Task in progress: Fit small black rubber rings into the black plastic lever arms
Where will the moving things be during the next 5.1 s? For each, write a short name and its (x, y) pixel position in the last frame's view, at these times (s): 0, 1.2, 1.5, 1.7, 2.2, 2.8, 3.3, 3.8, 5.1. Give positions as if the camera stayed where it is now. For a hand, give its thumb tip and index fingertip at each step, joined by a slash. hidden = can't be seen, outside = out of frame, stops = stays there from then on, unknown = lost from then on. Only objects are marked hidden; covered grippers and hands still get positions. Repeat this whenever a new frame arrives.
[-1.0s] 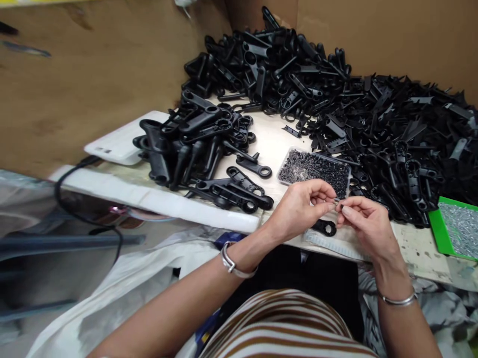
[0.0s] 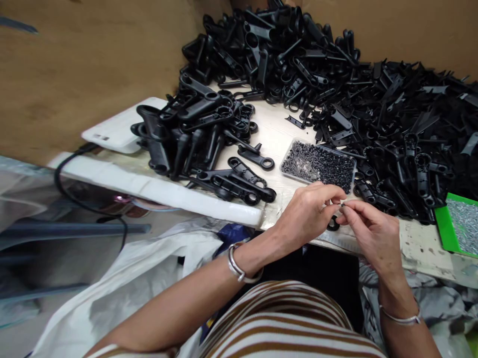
black plastic lever arm: (332, 224) (321, 219) (325, 224) (326, 225) (324, 225) (324, 224) (324, 223) (329, 223) (326, 220)
small black rubber ring: (342, 203) (344, 217) (341, 227) (337, 227) (333, 226) hidden hidden hidden hidden
left hand: (335, 205)/(344, 204) (313, 217)/(325, 213) (317, 227)/(322, 222) (318, 228)/(322, 227) (317, 227)/(321, 228) (318, 227)/(322, 227) (319, 226)/(320, 225) (326, 232)/(327, 235) (310, 234)/(335, 228)
right hand: (345, 208)/(340, 207) (346, 220)/(343, 223) (344, 231)/(341, 232) (341, 231)/(336, 232) (336, 232)/(334, 243) (337, 229)/(339, 241) (335, 227)/(334, 236) (337, 226)/(345, 210) (341, 220)/(343, 206)

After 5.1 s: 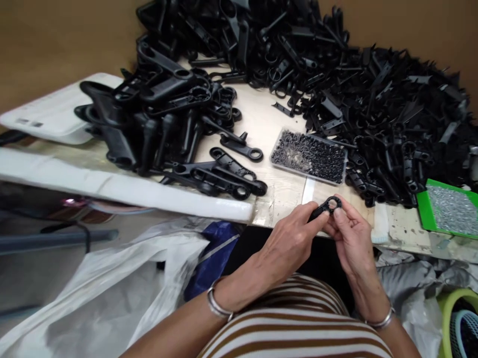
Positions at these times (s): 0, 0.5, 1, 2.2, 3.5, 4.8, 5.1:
black plastic lever arm: (322, 209) (346, 215) hidden hidden hidden hidden hidden
black plastic lever arm: hidden hidden hidden hidden hidden (273, 128) (312, 176)
heap of black plastic lever arms: (164, 114) (164, 114) (164, 114) (164, 114) (188, 124) (178, 127) (178, 127)
left hand: (306, 224)/(331, 216) (327, 230)/(341, 216) (233, 192)/(243, 190) (261, 180)/(263, 178) (215, 88)/(217, 94) outside/(73, 19) (219, 149)/(227, 153)
right hand: (337, 208)/(337, 195) (359, 198)/(351, 184) (370, 153)/(367, 145) (298, 175)/(290, 166) (225, 157)/(229, 153) (286, 131)/(279, 125) (333, 182)/(325, 175)

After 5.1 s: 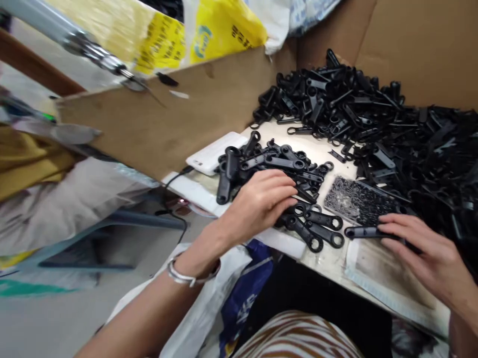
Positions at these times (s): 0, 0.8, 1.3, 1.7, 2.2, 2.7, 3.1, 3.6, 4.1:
black plastic lever arm: (366, 232) (375, 263) stops
small black rubber ring: hidden hidden hidden (378, 217) (390, 219) (398, 232) (394, 242) (390, 244) (392, 248)
left hand: (298, 200)/(298, 200) (339, 207)/(341, 217) (342, 205)/(346, 214) (368, 211)/(368, 213) (394, 226)/(388, 220) (396, 233)/(385, 223) (404, 249)/(392, 238) (404, 254)/(391, 243) (401, 256)/(392, 246)
right hand: (387, 241)/(379, 232) (388, 228)/(378, 225) (378, 219)/(379, 228) (380, 220)/(376, 219) (395, 223)/(388, 217) (399, 235)/(399, 229) (395, 247)/(399, 244) (389, 247)/(390, 245) (398, 249)/(390, 248)

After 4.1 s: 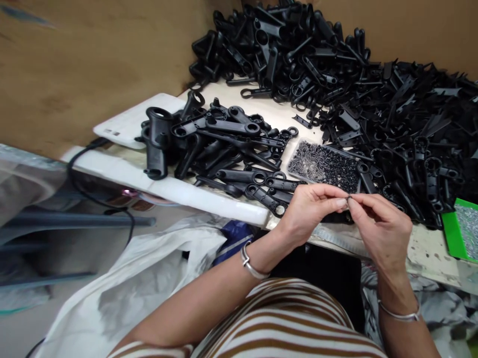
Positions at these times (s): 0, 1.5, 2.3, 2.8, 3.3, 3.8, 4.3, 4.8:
small black rubber ring: (348, 198) (349, 231) (352, 230) hidden hidden hidden hidden hidden
left hand: (354, 203)/(348, 196) (325, 223)/(336, 221) (325, 224)/(334, 226) (326, 226)/(332, 229) (327, 226)/(334, 230) (328, 225)/(336, 230) (333, 226)/(338, 226) (333, 233)/(344, 231)
right hand: (354, 199)/(347, 199) (356, 234)/(354, 244) (358, 232)/(353, 235) (350, 233)/(348, 241) (354, 231)/(352, 244) (362, 235)/(351, 237) (351, 229)/(361, 214) (347, 224)/(353, 218)

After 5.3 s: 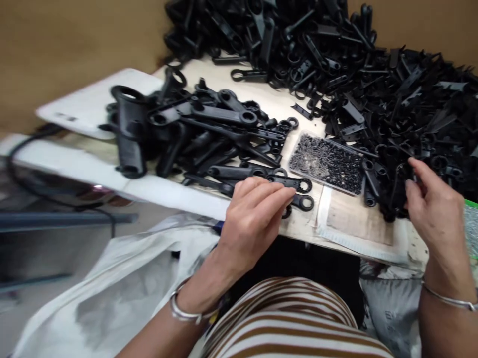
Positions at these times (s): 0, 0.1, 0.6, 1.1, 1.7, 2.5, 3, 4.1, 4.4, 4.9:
black plastic lever arm: (409, 179) (392, 181) hidden hidden hidden hidden hidden hidden hidden hidden
black plastic lever arm: (297, 200) (297, 200) (303, 202) (317, 211) (308, 206) stops
small black rubber ring: hidden hidden hidden hidden (343, 174) (345, 192) (339, 188) (333, 169) (330, 166) (328, 166)
left hand: (287, 199)/(297, 196) (282, 196)/(288, 196) (299, 204)/(296, 210) (316, 203)/(312, 213) (302, 159)/(303, 174) (307, 159)/(308, 171) (307, 159)/(316, 166) (326, 169)/(334, 169) (324, 170)/(329, 166) (321, 163)/(329, 164)
right hand: (407, 183)/(406, 159) (400, 174)/(394, 156) (359, 190)/(350, 181) (341, 177)/(337, 181) (346, 176)/(341, 179) (345, 195)/(343, 191) (339, 192)/(337, 187) (333, 167)/(335, 168) (330, 169)/(333, 167) (326, 170)/(332, 166)

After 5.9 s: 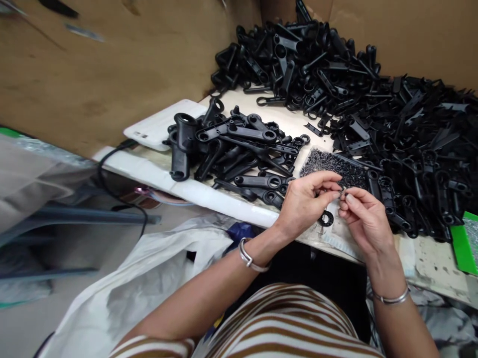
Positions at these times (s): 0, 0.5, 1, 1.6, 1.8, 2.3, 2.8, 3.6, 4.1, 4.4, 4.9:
black plastic lever arm: (324, 217) (324, 217) (324, 217) hidden hidden hidden hidden (320, 216) (332, 219) (338, 224) (336, 224)
small black rubber ring: (344, 193) (344, 198) (343, 200) (344, 202) (345, 204) (346, 205) (346, 205) (350, 216) (355, 227) (355, 230) (344, 224)
left hand: (338, 195)/(341, 179) (344, 200)/(340, 187) (340, 202)/(339, 190) (336, 204)/(344, 193) (335, 206)/(346, 195) (339, 208)/(348, 194) (337, 208)/(349, 201) (306, 211)/(318, 213) (324, 217)/(325, 219) (333, 229)/(340, 222) (334, 229)/(339, 223)
right hand: (345, 197)/(346, 193) (344, 202)/(346, 197) (342, 203)/(345, 200) (343, 208)/(345, 204) (345, 208)/(345, 204) (347, 209)/(345, 207) (346, 211)/(343, 207) (349, 218)/(349, 216) (357, 229)/(356, 228) (356, 233)/(354, 234) (346, 231)/(342, 231)

